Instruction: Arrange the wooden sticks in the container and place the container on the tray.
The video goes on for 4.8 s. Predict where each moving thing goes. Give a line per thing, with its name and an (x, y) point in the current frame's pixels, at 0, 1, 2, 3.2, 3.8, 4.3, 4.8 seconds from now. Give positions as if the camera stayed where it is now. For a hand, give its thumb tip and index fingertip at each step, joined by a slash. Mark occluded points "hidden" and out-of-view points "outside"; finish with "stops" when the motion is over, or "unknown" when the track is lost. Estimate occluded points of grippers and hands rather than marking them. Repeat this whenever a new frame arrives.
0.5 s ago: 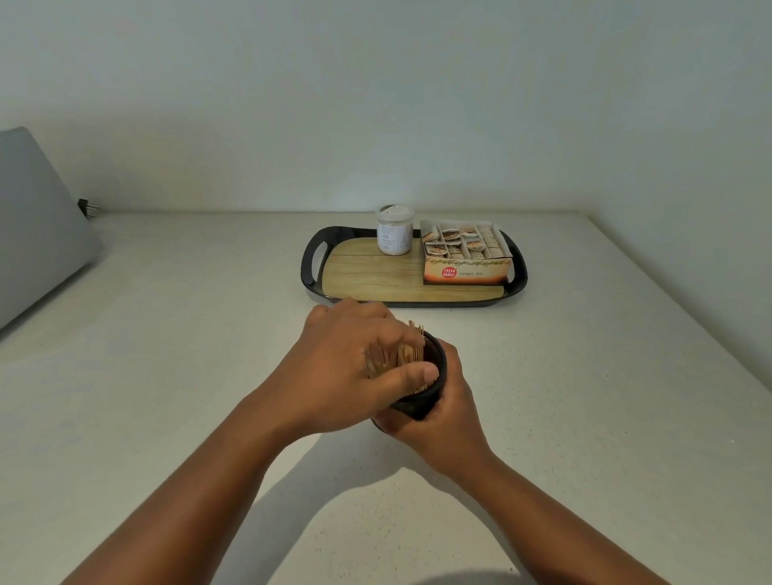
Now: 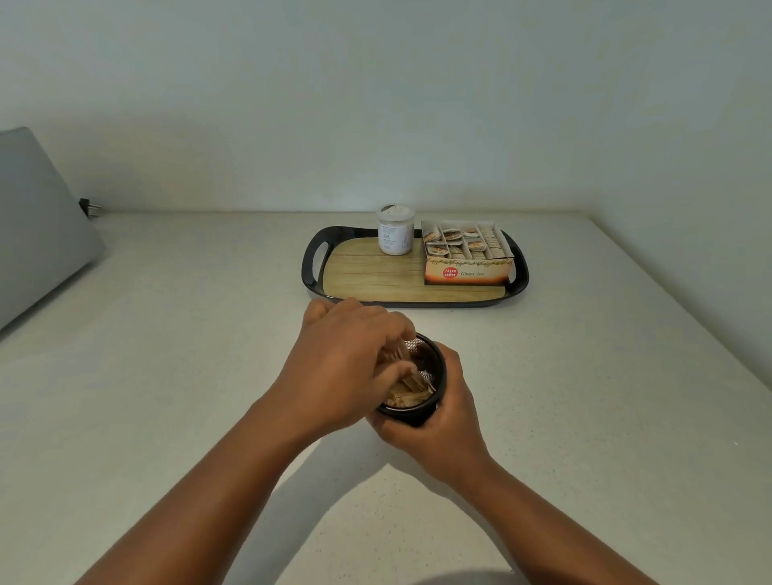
black mesh container: (408, 386) (396, 388) (400, 384) (421, 318) (394, 251) stops
bunch of wooden sticks: (405, 379) (392, 382) (396, 374) (418, 297) (392, 236) stops
left hand: (416, 360)/(417, 332) (389, 342)/(412, 345) (393, 333)/(409, 330) (408, 358)/(400, 287) (403, 276)/(385, 229) (410, 269)/(390, 229) (401, 274)/(383, 231)
right hand: (368, 408)/(410, 337) (362, 417)/(402, 345) (364, 411)/(407, 345) (402, 328)/(432, 286) (391, 256)/(414, 230) (396, 252)/(416, 228) (398, 256)/(426, 222)

